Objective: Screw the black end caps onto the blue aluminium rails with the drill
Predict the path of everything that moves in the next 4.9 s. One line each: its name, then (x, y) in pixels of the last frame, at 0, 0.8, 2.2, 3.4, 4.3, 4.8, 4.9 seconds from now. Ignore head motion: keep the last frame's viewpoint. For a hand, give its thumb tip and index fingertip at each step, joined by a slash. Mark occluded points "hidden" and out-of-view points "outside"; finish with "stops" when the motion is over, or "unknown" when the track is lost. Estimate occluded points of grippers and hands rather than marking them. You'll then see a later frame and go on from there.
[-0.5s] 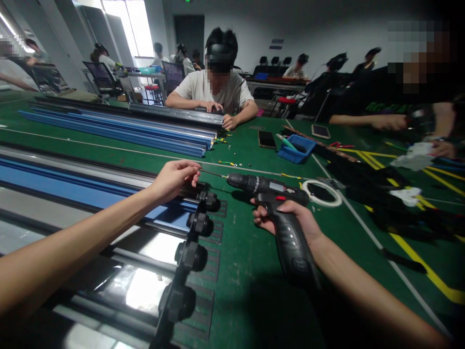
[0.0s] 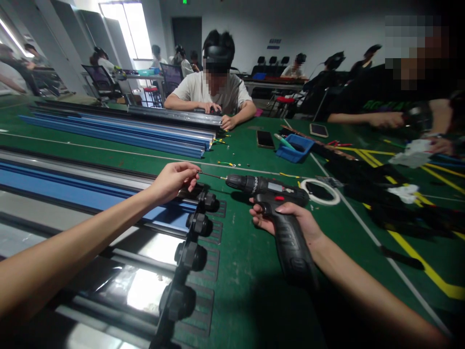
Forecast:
black cordless drill: (277, 206) (291, 217) (300, 243) (316, 239) (316, 242) (311, 253) (308, 252)
left hand: (201, 173)/(200, 172) (199, 184)/(198, 185) (199, 206)/(205, 202) (218, 217)/(213, 219) (207, 201)/(204, 202) (205, 196)/(199, 192) (204, 195)/(200, 193)
right hand: (277, 210)/(255, 200) (289, 223)/(267, 210) (305, 258)/(280, 244) (315, 249)/(287, 234) (318, 253)/(292, 243) (312, 264)/(280, 244) (308, 264)/(279, 248)

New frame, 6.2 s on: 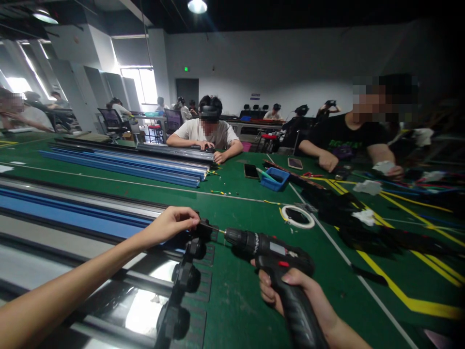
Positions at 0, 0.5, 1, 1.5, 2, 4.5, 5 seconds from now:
black cordless drill: (280, 265) (280, 264) (276, 262) (276, 263) (278, 269) hidden (274, 246)
left hand: (198, 221)/(199, 224) (199, 223)/(198, 226) (198, 222)/(197, 225) (198, 222)/(196, 223) (198, 224)/(198, 226) (193, 229)/(192, 233) (194, 228)/(190, 232)

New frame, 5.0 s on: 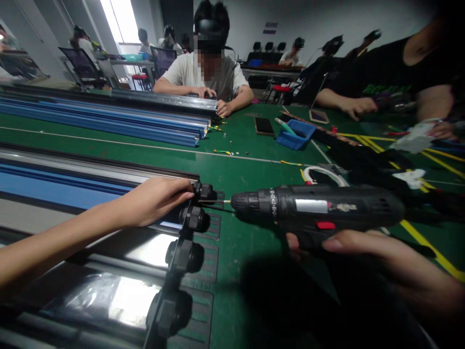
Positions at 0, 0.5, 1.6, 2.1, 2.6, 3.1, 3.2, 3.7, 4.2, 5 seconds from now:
black cordless drill: (320, 223) (316, 223) (312, 227) stops
right hand: (320, 238)/(296, 235) (314, 242)/(298, 237) (311, 241)/(288, 233) (309, 240)/(289, 236) (309, 240)/(285, 232) (309, 240)/(295, 241) (309, 242)/(290, 240) (311, 242)/(284, 234) (310, 243)/(291, 244) (309, 245)/(295, 252)

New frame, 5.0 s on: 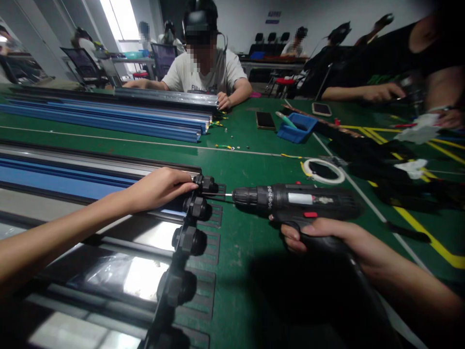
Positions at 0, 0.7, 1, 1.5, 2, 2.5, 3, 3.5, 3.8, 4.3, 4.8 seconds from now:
black cordless drill: (305, 213) (305, 213) (305, 213) (304, 213) (302, 213) (298, 213) (294, 212) (294, 212) (293, 212) (295, 213) (308, 224)
left hand: (197, 188)/(185, 194) (197, 188)/(186, 194) (197, 188)/(186, 195) (198, 188)/(185, 195) (197, 188)/(186, 195) (198, 188)/(186, 195) (200, 187)/(187, 194) (187, 190)/(179, 193) (187, 188)/(177, 193) stops
right hand: (304, 228)/(291, 236) (303, 226)/(292, 233) (302, 226)/(289, 230) (301, 226)/(277, 222) (301, 227)/(281, 225) (298, 224)/(278, 221) (296, 222)/(273, 217) (296, 220)/(275, 216) (296, 221)/(275, 216) (296, 223)/(273, 217) (312, 233)/(285, 225)

